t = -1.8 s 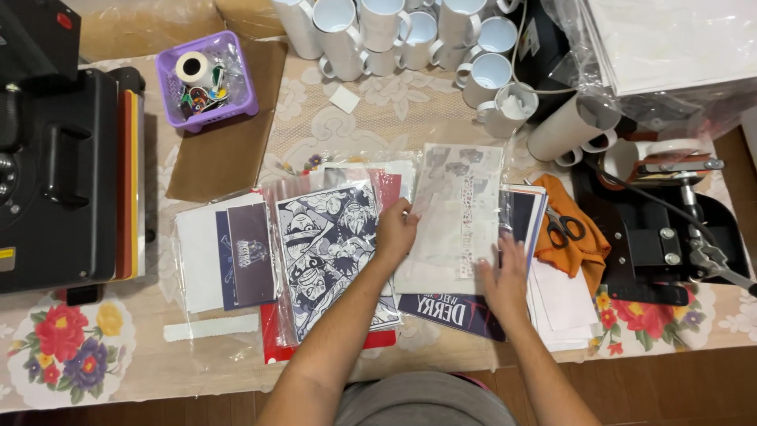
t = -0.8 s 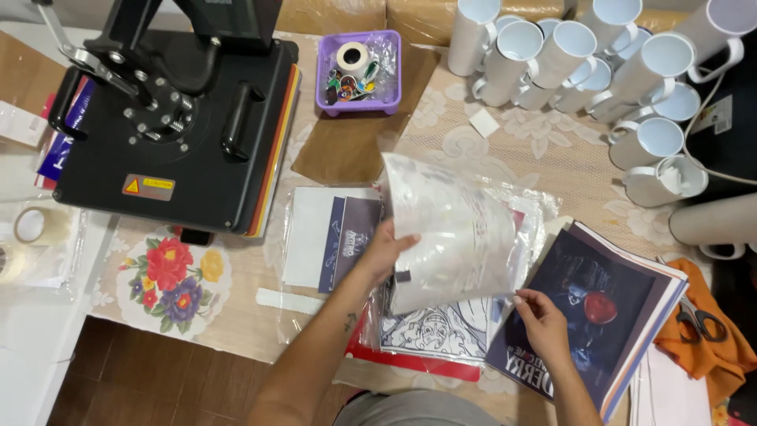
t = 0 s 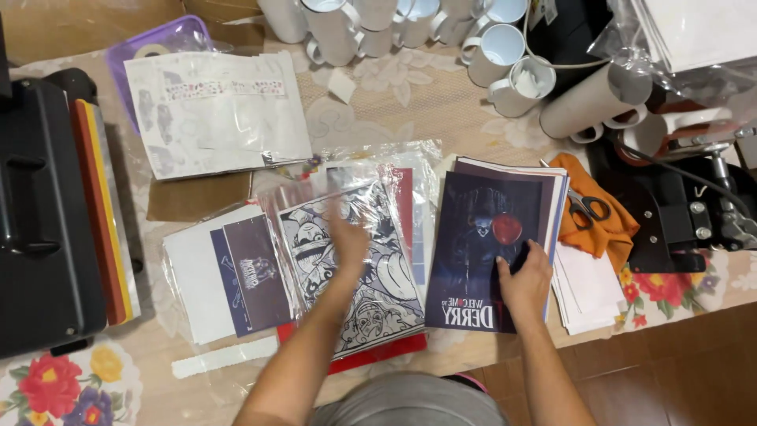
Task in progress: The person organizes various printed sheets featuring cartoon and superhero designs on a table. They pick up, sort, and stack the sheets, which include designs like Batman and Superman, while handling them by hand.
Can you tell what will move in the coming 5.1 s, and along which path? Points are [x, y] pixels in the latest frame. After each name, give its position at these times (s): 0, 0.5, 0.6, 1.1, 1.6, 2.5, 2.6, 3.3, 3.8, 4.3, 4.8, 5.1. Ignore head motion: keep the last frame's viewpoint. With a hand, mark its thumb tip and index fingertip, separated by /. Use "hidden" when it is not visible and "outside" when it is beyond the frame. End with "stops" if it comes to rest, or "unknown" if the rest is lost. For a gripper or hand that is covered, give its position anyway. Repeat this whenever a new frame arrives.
Welcome to Derry clown print: [485, 252] [490, 265] [489, 262] [409, 174] [401, 58] [350, 73] [358, 68] [320, 105] [315, 102] [315, 171] [304, 173] [300, 174]
clear plastic sleeve with comic print: [345, 263] [345, 263] [345, 263] [345, 263] [351, 268] [343, 257] [342, 257] [346, 263] [343, 262] [338, 263] [333, 261] [326, 257]
left hand: [339, 198]/[325, 193] [443, 243]/[446, 236] [436, 241]/[440, 234] [313, 186]/[318, 180] [327, 192]/[317, 177] [325, 186]/[331, 178] [332, 190]/[336, 187] [307, 224]/[302, 214] [281, 210]/[280, 210] [284, 202]/[280, 197] [311, 185]/[307, 188] [328, 184]/[325, 184]
right hand: [501, 259]/[529, 238] [509, 247]/[543, 216] [508, 235]/[546, 193] [460, 183]/[460, 179] [421, 123]/[421, 123] [385, 121]/[386, 120] [389, 116]/[391, 116] [374, 126]/[372, 121] [375, 120]/[373, 117] [379, 173]/[378, 171] [370, 173]/[368, 167] [336, 110]/[340, 90]

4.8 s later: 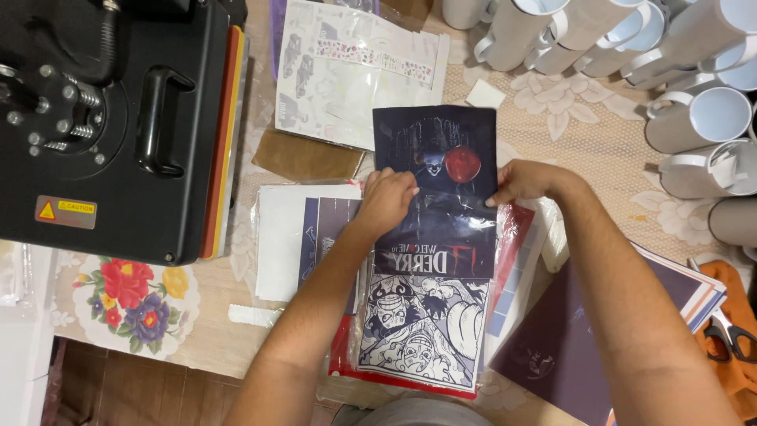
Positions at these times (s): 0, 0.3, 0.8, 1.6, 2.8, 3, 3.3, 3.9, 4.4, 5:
Welcome to Derry clown print: [434, 193] [431, 194] [430, 239] [439, 324] stops
large dark purple Batman print: [580, 331] [580, 331] [580, 331] [595, 324] [544, 306] [508, 237] [547, 100] [513, 225] outside [525, 292]
caricature print of a man in a suit: hidden hidden hidden hidden [605, 325] [605, 325] [605, 325] [605, 325] [593, 327] [454, 322]
clear plastic sleeve with comic print: [426, 293] [422, 288] [427, 280] [446, 317] [446, 317] [446, 317] [428, 298] [444, 315] stops
left hand: [417, 192]/[412, 193] [436, 198]/[432, 196] [432, 185]/[426, 188] [479, 239]/[496, 210] [484, 278]/[482, 267] [426, 223]/[432, 212] [434, 215]/[433, 192] [433, 191]/[466, 197] [563, 304]/[551, 284] [474, 268]/[481, 251]
right hand: [485, 203]/[483, 194] [475, 121]/[486, 101] [473, 180]/[461, 159] [657, 314]/[684, 301] [589, 327]/[621, 313] [552, 266]/[553, 270] [545, 155]/[541, 153] [557, 251]/[560, 252] [671, 373]/[667, 360] [569, 323]/[575, 317]

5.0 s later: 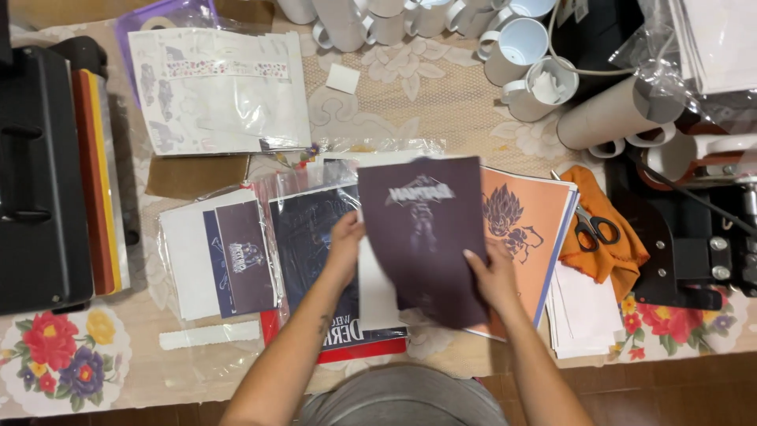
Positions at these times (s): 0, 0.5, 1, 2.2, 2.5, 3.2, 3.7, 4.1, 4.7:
large dark purple Batman print: [426, 237] [381, 214] [337, 201] [411, 51] [412, 47] [372, 44] [327, 86] [327, 95] [319, 144]
caricature print of a man in a suit: [374, 284] [318, 178] [258, 196] hidden hidden hidden hidden hidden hidden
clear plastic sleeve with comic print: [319, 258] [319, 258] [319, 258] [340, 259] [338, 259] [325, 256] [324, 262] [338, 265] [340, 265]
left hand: [372, 227]/[375, 211] [349, 228]/[343, 215] [310, 239]/[304, 232] [334, 179]/[331, 163] [324, 178]/[321, 176] [318, 181]/[319, 179] [320, 190]/[322, 185] [293, 207]/[290, 200] [275, 192]/[270, 187]
right hand: [467, 253]/[474, 246] [430, 238]/[451, 213] [401, 235]/[404, 238] [412, 118]/[410, 115] [412, 115]/[411, 114] [381, 110]/[379, 106] [368, 124]/[366, 119] [366, 120]/[365, 116] [360, 143]/[359, 141]

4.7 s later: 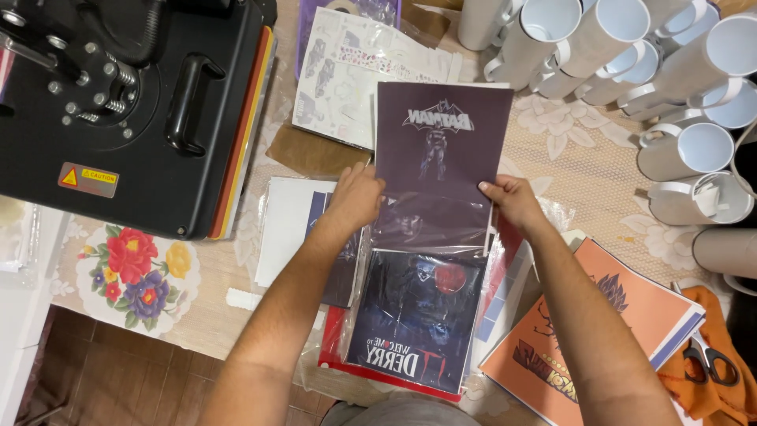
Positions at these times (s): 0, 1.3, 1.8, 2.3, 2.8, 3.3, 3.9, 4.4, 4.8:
large dark purple Batman print: [438, 168] [437, 206] [435, 231] [429, 229] [438, 235] [424, 291] [417, 297] stops
black smartphone: hidden hidden hidden hidden hidden hidden [143, 231] [147, 229] [151, 247]
left hand: [383, 200]/[379, 193] [454, 208]/[452, 208] [451, 202]/[447, 203] [451, 204]/[447, 204] [450, 203]/[445, 204] [445, 202]/[440, 202] [229, 275]/[182, 277] [175, 235]/[118, 225] [169, 270]/[116, 261]
right hand: [482, 184]/[480, 181] [486, 173]/[499, 161] [480, 201]/[481, 195] [432, 163]/[439, 153] [457, 161]/[448, 153] [438, 198]/[441, 215] [512, 233]/[507, 228] [495, 298]/[506, 286] [471, 283]/[482, 271]

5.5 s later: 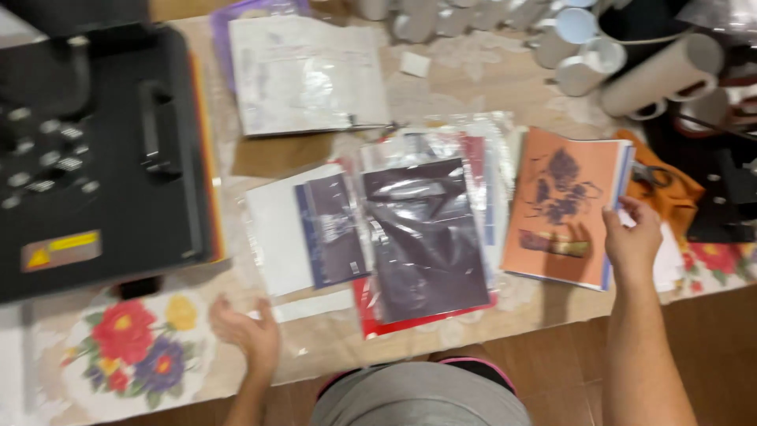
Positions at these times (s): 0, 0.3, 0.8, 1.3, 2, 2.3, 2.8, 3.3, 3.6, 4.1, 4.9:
orange Dragon Ball print: [562, 208] [537, 223] [520, 212] [485, 212] [523, 206] [570, 84] [464, 56] [444, 90] [440, 86] [435, 100] [419, 114]
clear plastic sleeve with comic print: [421, 231] [421, 231] [421, 231] [421, 231] [460, 218] [453, 222] [450, 200] [451, 205] [446, 221] stops
left hand: [264, 299]/[225, 295] [518, 234]/[509, 219] [547, 179]/[540, 175] [494, 190]/[490, 187] [490, 154]/[489, 146] [448, 143]/[440, 139] [447, 138]/[445, 142] [441, 154]/[435, 142] [394, 169]/[391, 165] [385, 153]/[383, 152] [382, 143]/[382, 150]
right hand: [605, 209]/[617, 198] [618, 224]/[630, 208] [615, 230]/[632, 201] [616, 206]/[627, 192] [608, 179]/[606, 185] [625, 103]/[614, 106] [496, 75]/[491, 76] [487, 81]/[482, 81] [488, 74]/[482, 74] [476, 75]/[471, 76] [461, 80]/[457, 82]

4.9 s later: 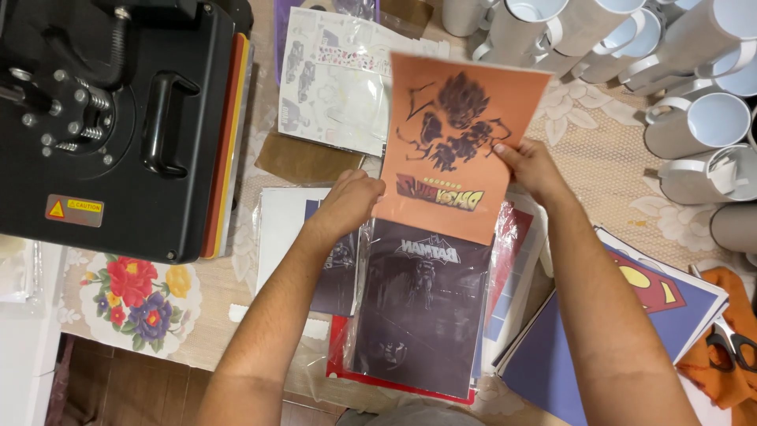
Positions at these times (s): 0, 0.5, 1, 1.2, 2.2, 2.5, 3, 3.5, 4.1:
orange Dragon Ball print: [455, 144] [454, 139] [455, 155] [456, 164] [447, 166] [436, 191] [432, 226] [426, 234] [440, 311]
left hand: [376, 199]/[374, 205] [381, 202]/[380, 201] [384, 213]/[386, 212] [387, 210]/[387, 209] [377, 203]/[375, 201] [382, 200]/[374, 199] [441, 208]/[433, 207] [440, 215]/[436, 214] [431, 206]/[432, 205]
right hand: [492, 148]/[487, 148] [490, 140]/[487, 142] [475, 190]/[473, 174] [476, 199]/[474, 178] [480, 199]/[478, 187] [464, 198]/[469, 195] [486, 207]/[491, 213] [436, 172]/[438, 153] [458, 212]/[457, 216]

